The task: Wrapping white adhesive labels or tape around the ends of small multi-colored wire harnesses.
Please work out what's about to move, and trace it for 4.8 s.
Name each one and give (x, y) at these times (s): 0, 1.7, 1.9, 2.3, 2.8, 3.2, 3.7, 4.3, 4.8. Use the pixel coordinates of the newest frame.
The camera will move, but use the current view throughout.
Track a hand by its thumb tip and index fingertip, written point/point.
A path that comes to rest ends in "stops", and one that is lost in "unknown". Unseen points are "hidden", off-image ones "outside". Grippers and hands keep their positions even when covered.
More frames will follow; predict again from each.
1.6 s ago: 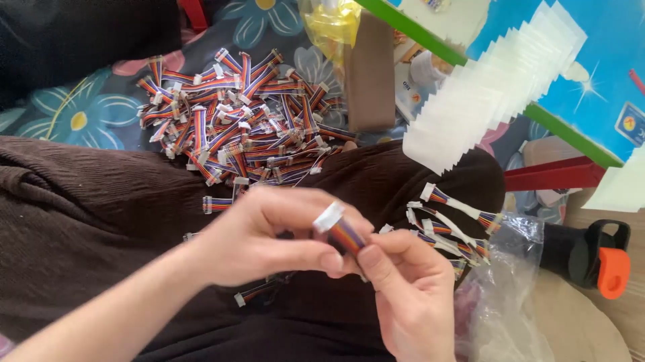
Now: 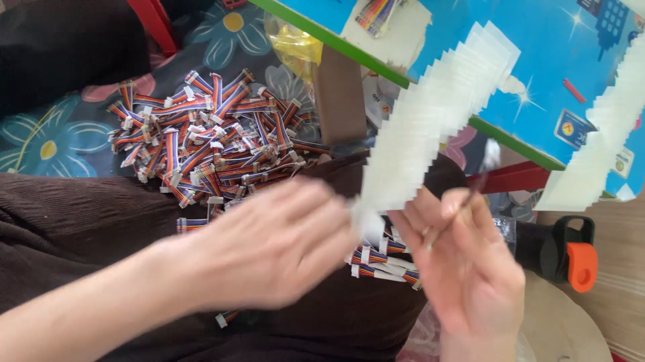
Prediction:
multi-colored wire harness: (460, 206) outside (373, 177) (368, 195) (342, 193) (351, 199) (348, 199) (419, 212) (372, 198)
white adhesive label: (367, 221) (354, 262) (372, 226) (356, 211) (328, 192) (338, 206) (340, 199) (311, 228) (326, 246)
left hand: (338, 261)/(341, 243) (338, 265)/(324, 258) (371, 229)/(362, 222) (372, 203)/(353, 215) (363, 208)/(320, 213) (324, 166)/(332, 198) (337, 205)/(336, 229) (332, 248)/(304, 251) (322, 257)/(303, 259)
right hand: (460, 225)/(448, 214) (494, 15)/(478, 10) (379, 222)/(369, 176) (375, 227)/(360, 193) (359, 236)/(359, 221) (367, 228)/(359, 219) (357, 233)/(356, 208) (406, 229)/(388, 222) (370, 230)/(366, 191)

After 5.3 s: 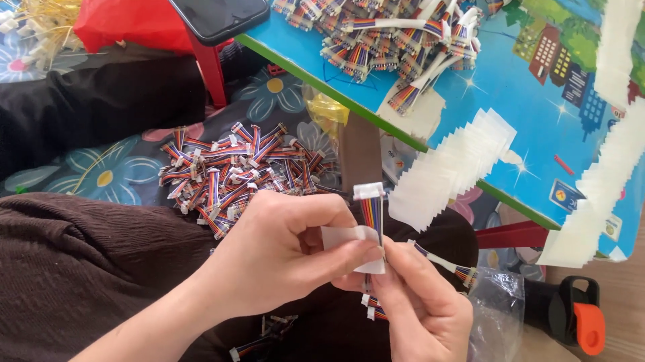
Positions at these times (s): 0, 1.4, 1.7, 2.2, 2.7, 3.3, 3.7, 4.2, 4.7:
multi-colored wire harness: (374, 239) (331, 295) (314, 299) (310, 297) (304, 299) (437, 275) (429, 276) stops
white adhesive label: (354, 249) (327, 295) (316, 298) (310, 297) (304, 299) (437, 275) (429, 276) stops
white adhesive label: hidden hidden hidden hidden hidden (416, 207) (426, 206) (408, 220) (422, 219)
left hand: (366, 250)/(346, 259) (311, 308)/(313, 300) (297, 338)/(293, 308) (289, 297)/(291, 292) (297, 302)/(283, 300) (392, 225)/(393, 223) (417, 201)/(424, 197) (396, 278)/(400, 264) (428, 206)/(429, 194)
right hand: (379, 276)/(372, 239) (336, 308)/(330, 262) (338, 311)/(332, 298) (332, 309)/(321, 295) (314, 310)/(312, 302) (451, 291)/(454, 282) (429, 229)/(427, 210) (464, 243)/(442, 208) (456, 242)/(441, 214)

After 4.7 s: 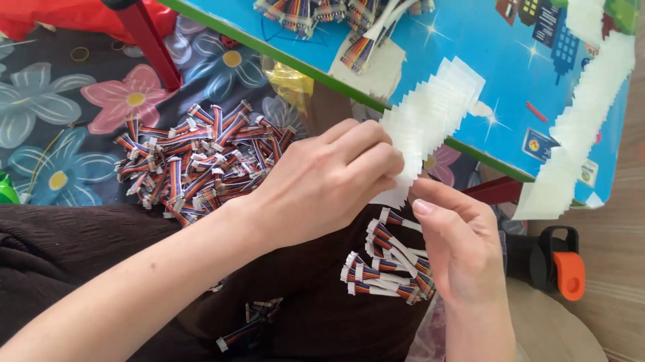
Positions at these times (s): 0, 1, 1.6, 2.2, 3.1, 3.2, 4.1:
white adhesive label: (391, 191) hidden (156, 177) (204, 164) (258, 152) (279, 170) (288, 206)
multi-colored wire harness: hidden hidden hidden (224, 198) (245, 237) (254, 242) (297, 245)
left hand: (390, 176)/(389, 163) (300, 232)/(298, 224) (101, 189)/(84, 168) (171, 213)/(180, 173) (240, 249)/(232, 172) (250, 269)/(252, 184) (276, 225)/(263, 177)
right hand: (427, 212)/(411, 184) (462, 215)/(465, 176) (237, 174)/(225, 169) (252, 220)/(242, 196) (274, 263)/(261, 249) (281, 259)/(259, 243) (297, 256)/(289, 253)

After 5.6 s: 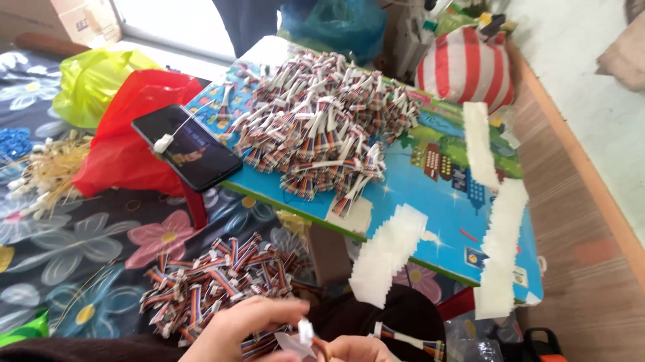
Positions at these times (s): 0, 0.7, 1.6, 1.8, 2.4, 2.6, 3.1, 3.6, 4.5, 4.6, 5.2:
white adhesive label: (292, 345) (324, 299) (316, 316) (317, 318) (320, 319) (318, 318) (315, 321) (311, 321) (313, 322) (314, 320) (312, 326)
multi-colored wire harness: (317, 348) (311, 354) (310, 357) (310, 359) outside outside outside outside outside stops
left hand: (293, 359)/(300, 312) (292, 323)/(290, 315) (288, 343)/(298, 324) (288, 335)/(292, 325) (292, 344)/(298, 337) (292, 342)/(296, 337) (296, 351)/(304, 332) (300, 360)/(299, 348) (300, 358)/(305, 338) (300, 354)/(306, 342) (295, 358)/(299, 349)
right hand: (336, 361)/(324, 359) (323, 353)/(329, 356) (321, 357)/(319, 355) (329, 360)/(322, 358) outside outside outside outside outside outside outside

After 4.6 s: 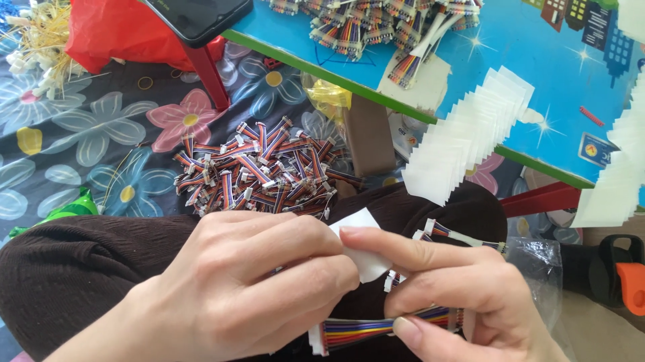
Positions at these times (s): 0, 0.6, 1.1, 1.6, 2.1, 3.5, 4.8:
white adhesive label: (361, 244) (358, 251) (358, 243) (360, 243) (360, 241) (347, 276) (325, 240)
multi-colored wire harness: (385, 327) (379, 323) (379, 321) (394, 315) (382, 318) (374, 241) (336, 239)
left hand: (344, 288)/(354, 275) (336, 290)/(344, 283) (337, 279)/(347, 274) (345, 277)/(345, 266) (338, 269)/(343, 263) (352, 287)/(325, 273) (306, 212)/(302, 203)
right hand: (405, 335)/(399, 338) (395, 337)/(397, 335) (393, 332)/(394, 338) (419, 322)/(398, 322) (399, 332)/(398, 336) (376, 259)/(365, 240) (350, 267)/(351, 256)

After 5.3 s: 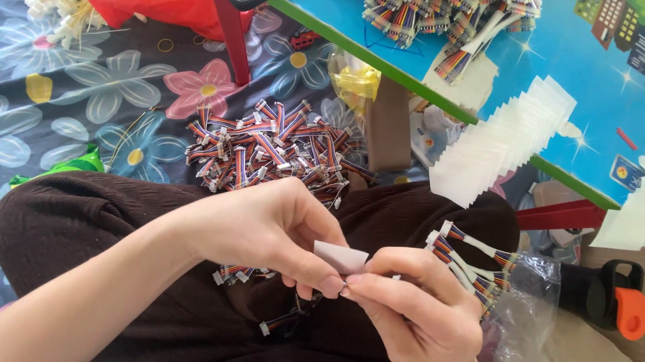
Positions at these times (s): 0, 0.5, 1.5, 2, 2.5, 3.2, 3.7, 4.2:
white adhesive label: (341, 258) (350, 276) (321, 287) (345, 288) (489, 258) hidden hidden hidden
multi-colored wire harness: (348, 285) (347, 276) (321, 287) (345, 288) (489, 258) hidden hidden hidden
multi-colored wire harness: hidden hidden hidden hidden hidden (281, 243) (348, 252) (356, 249)
left hand: (327, 292)/(344, 281) (338, 299)/(322, 291) (317, 307)/(314, 287) (338, 297)/(340, 276) (390, 308)/(407, 237) (260, 250)/(256, 250) (342, 265)/(342, 269) (365, 253)/(373, 252)
right hand: (347, 295)/(352, 287) (359, 295)/(350, 286) (340, 293)/(340, 283) (355, 298)/(347, 286) (503, 277)/(511, 253) (392, 282)/(387, 265) (356, 254)/(330, 233) (365, 266)/(338, 270)

